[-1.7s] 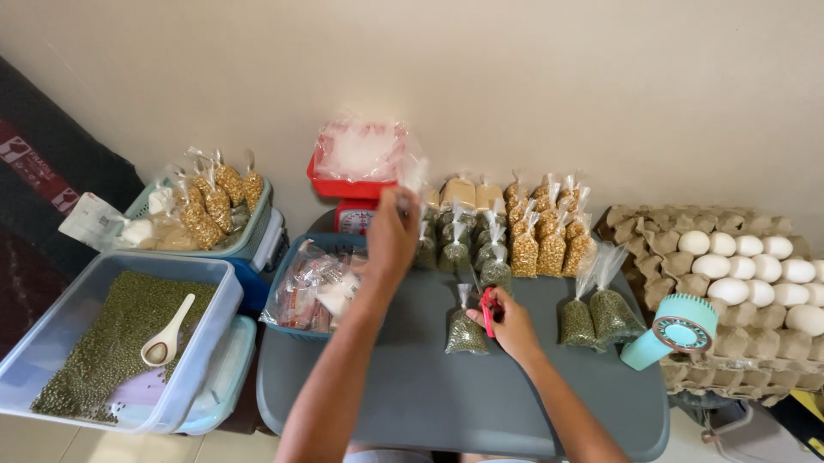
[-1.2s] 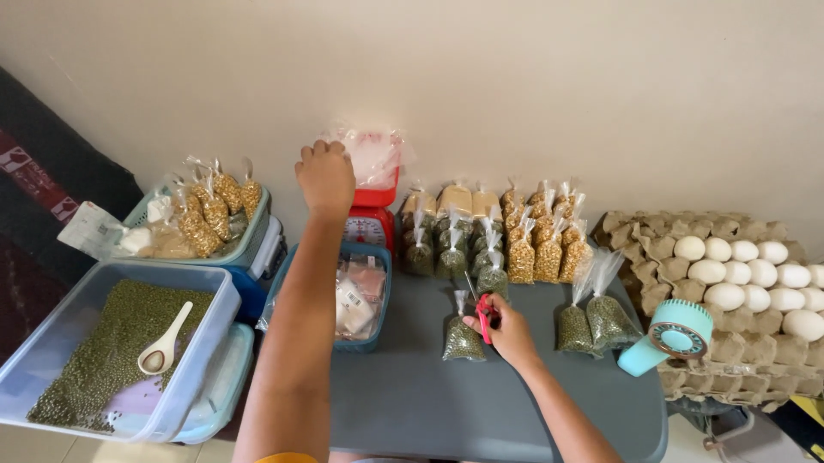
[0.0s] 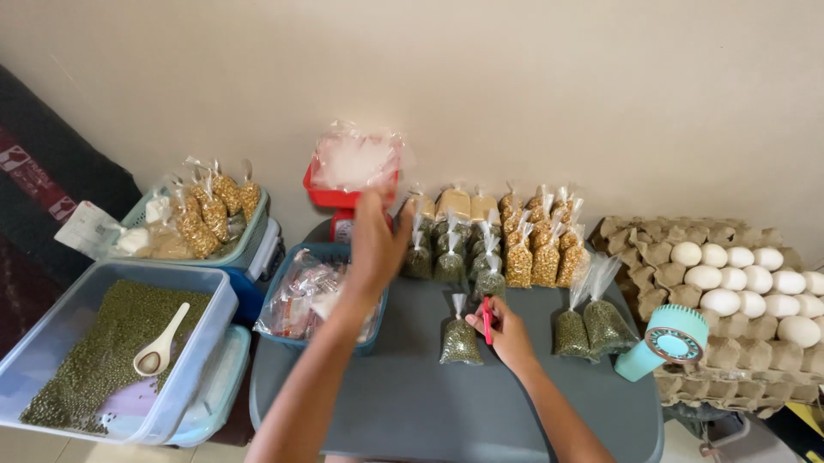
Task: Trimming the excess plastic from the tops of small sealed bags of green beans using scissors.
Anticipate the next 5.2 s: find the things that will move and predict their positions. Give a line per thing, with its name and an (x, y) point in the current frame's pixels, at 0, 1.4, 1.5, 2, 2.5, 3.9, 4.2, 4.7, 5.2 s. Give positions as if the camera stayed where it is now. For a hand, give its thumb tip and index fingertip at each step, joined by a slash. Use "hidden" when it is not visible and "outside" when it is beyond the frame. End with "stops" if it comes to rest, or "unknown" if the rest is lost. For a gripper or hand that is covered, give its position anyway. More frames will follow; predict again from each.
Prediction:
red-handled scissors: (487, 315) (519, 304) (518, 307) (505, 295) (504, 293) (501, 322) (502, 319) stops
small bag of green beans: (458, 340) (457, 283) (457, 283) (457, 286) (457, 285) stops
small bag of green beans: (606, 323) (606, 323) (606, 323) (606, 323) (606, 323) (606, 323) (613, 314) (609, 306) (560, 290)
left hand: (416, 203)/(394, 196) (458, 289)/(463, 273) (459, 291)/(459, 268) (456, 295)/(451, 276) (453, 299)/(456, 278) (613, 328)/(605, 312) (630, 316)/(599, 298) (631, 320)/(599, 289) (598, 306)/(558, 265)
right hand: (468, 320)/(479, 318) (500, 298)/(502, 304) (495, 302)/(509, 301) (480, 297)/(509, 292) (478, 296)/(508, 289) (483, 330)/(505, 318) (487, 330)/(505, 320) (487, 327)/(506, 317) (503, 327)/(507, 324)

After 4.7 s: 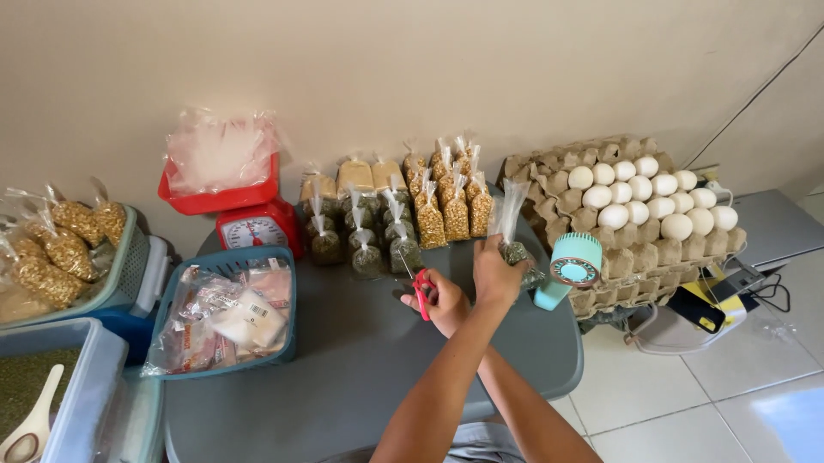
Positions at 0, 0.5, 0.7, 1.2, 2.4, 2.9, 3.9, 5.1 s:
red-handled scissors: (418, 288) (424, 288) (426, 287) (428, 277) (371, 233) (371, 221) (381, 231) (415, 284)
small bag of green beans: (512, 252) (455, 254) (390, 273) (387, 321) (388, 332) stops
left hand: (531, 263)/(500, 239) (487, 265)/(447, 231) (410, 286)/(380, 260) (403, 329)/(386, 302) (387, 306)/(388, 312) (385, 303)/(383, 311) (382, 298)/(366, 294) (376, 310)/(372, 268)
right hand: (405, 302)/(422, 287) (424, 295)/(427, 292) (418, 299)/(424, 280) (406, 279)/(407, 270) (348, 251)/(358, 247) (352, 236)/(360, 236) (363, 247)/(367, 235) (423, 298)/(423, 295)

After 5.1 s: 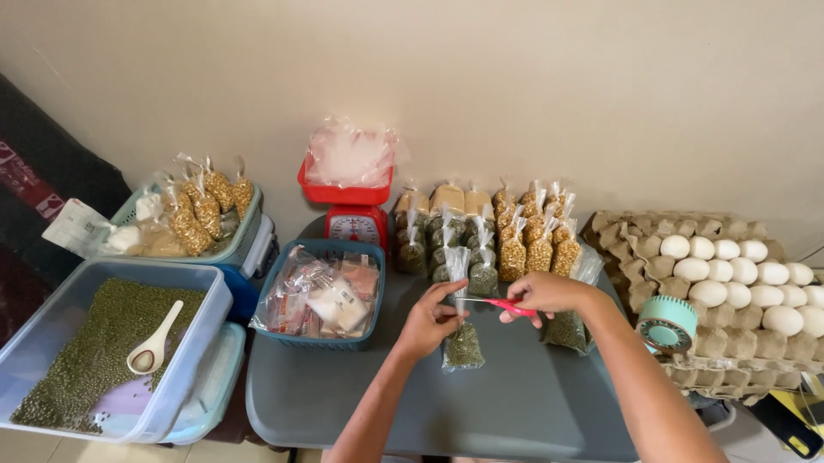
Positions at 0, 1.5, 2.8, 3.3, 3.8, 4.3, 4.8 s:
red-handled scissors: (502, 305) (496, 299) (478, 322) (477, 321) (476, 321) (477, 319) (487, 319)
clear plastic offcut: (457, 266) (459, 265) (337, 128) hidden hidden hidden hidden
left hand: (460, 321)/(465, 281) (463, 319)/(470, 277) (328, 148)/(331, 133) (328, 163)/(319, 171) (331, 161)/(332, 155) (330, 143)/(317, 127) (467, 346)/(439, 295)
right hand: (509, 320)/(508, 318) (503, 314)/(502, 312) (452, 330)/(475, 327) (452, 328)/(476, 325) (453, 328)/(476, 324) (452, 328)/(475, 324) (459, 328)/(478, 317)

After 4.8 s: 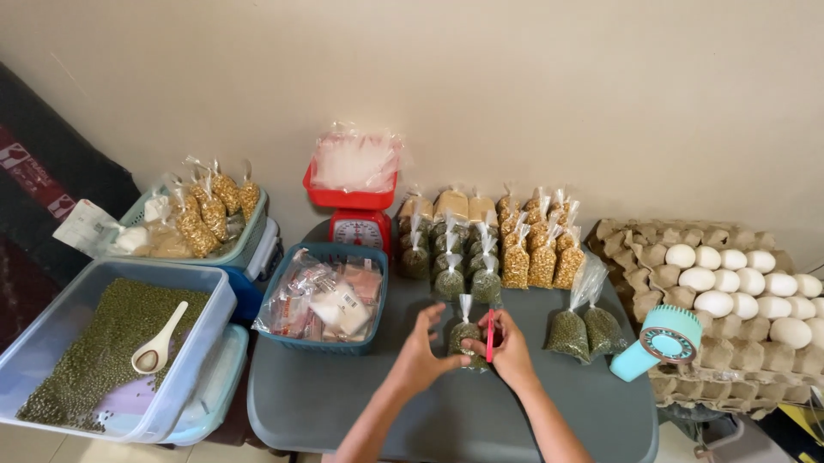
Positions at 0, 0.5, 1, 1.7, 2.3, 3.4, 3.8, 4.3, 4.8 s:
red-handled scissors: (491, 331) (496, 334) (496, 334) (496, 334) (495, 336) (494, 336) (524, 336) (582, 382) (579, 387)
small bag of green beans: (466, 342) (464, 334) (460, 334) (415, 280) stops
left hand: (470, 359)/(442, 306) (463, 353)/(461, 314) (463, 352)/(454, 316) (413, 291)/(405, 264) (427, 302)/(402, 274) (457, 285)/(400, 264) (484, 318)/(474, 292) (599, 332)/(556, 305) (570, 350)/(553, 320)
right hand: (462, 339)/(482, 329) (467, 344)/(487, 330) (466, 344)/(484, 331) (468, 341)/(483, 331) (467, 342)/(483, 332) (468, 341)/(482, 332) (499, 329)/(515, 330) (554, 388)/(571, 371) (558, 384)/(566, 374)

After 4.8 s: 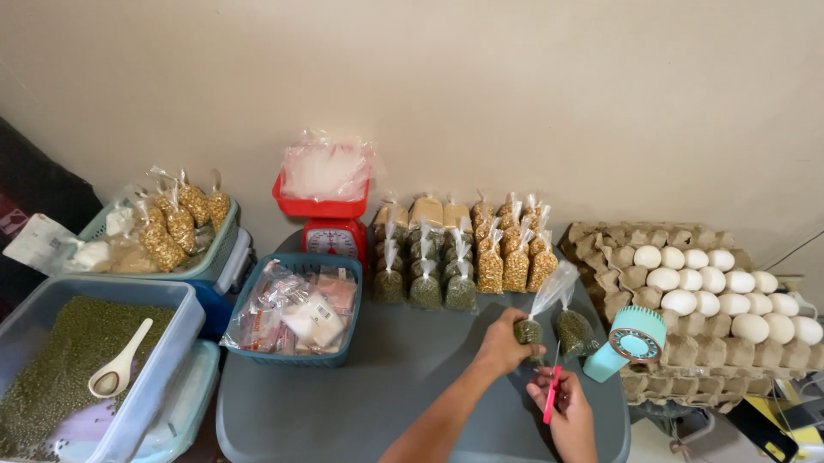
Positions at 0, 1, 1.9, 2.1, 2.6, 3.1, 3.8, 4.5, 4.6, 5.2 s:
red-handled scissors: (552, 387) (451, 297) (446, 274) (447, 271) (454, 263) (464, 263) (491, 330) (473, 319) stops
small bag of green beans: (528, 333) (437, 365) (438, 368) stops
left hand: (543, 351)/(526, 321) (439, 330)/(446, 336) (443, 333)/(440, 344) (442, 334)/(439, 344) (442, 337)/(441, 344) (433, 331)/(433, 339) (441, 341)/(445, 307) (446, 344)/(453, 303) stops
right hand: (532, 385)/(541, 375) (432, 304)/(434, 295) (427, 276)/(429, 279) (429, 277)/(432, 275) (433, 271)/(438, 272) (460, 272)/(457, 269) (492, 347)/(499, 345) (478, 338)/(478, 330) stops

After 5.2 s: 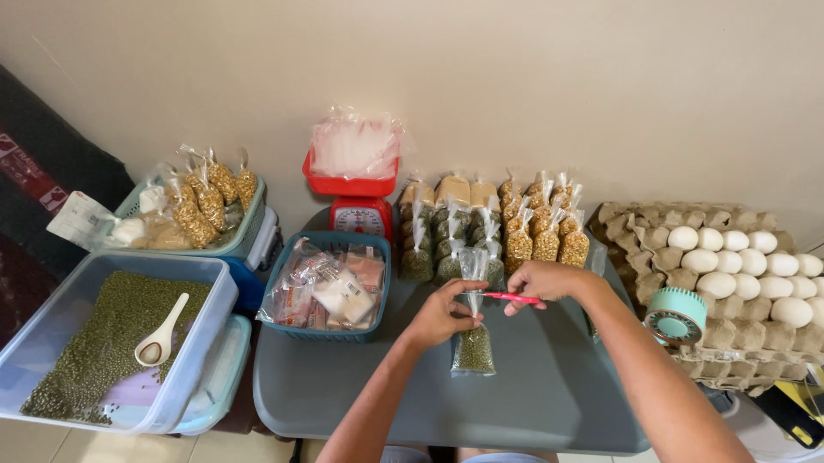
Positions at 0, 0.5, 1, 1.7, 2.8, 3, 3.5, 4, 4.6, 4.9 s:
small bag of green beans: (472, 349) (472, 349) (469, 343) (469, 343) (469, 343) (469, 343) (469, 343) (480, 351) (459, 324) (436, 299)
clear plastic offcut: (472, 266) (470, 263) (438, 251) (349, 115) hidden hidden hidden hidden hidden hidden
left hand: (480, 324)/(487, 282) (480, 325)/(483, 276) (444, 272)/(436, 275) (348, 124)/(341, 102) (341, 119)/(339, 114) (351, 105)/(342, 106) (529, 170)/(532, 148) (489, 295)/(480, 283) (482, 332)/(458, 309) (460, 306)/(436, 282)
right hand: (513, 314)/(512, 310) (515, 316)/(514, 313) (493, 310)/(500, 304) (486, 312)/(496, 304) (487, 313)/(492, 305) (486, 313)/(495, 307) (488, 313)/(500, 303) (497, 313)/(501, 301) (495, 310)/(499, 300) (503, 302)/(508, 298)

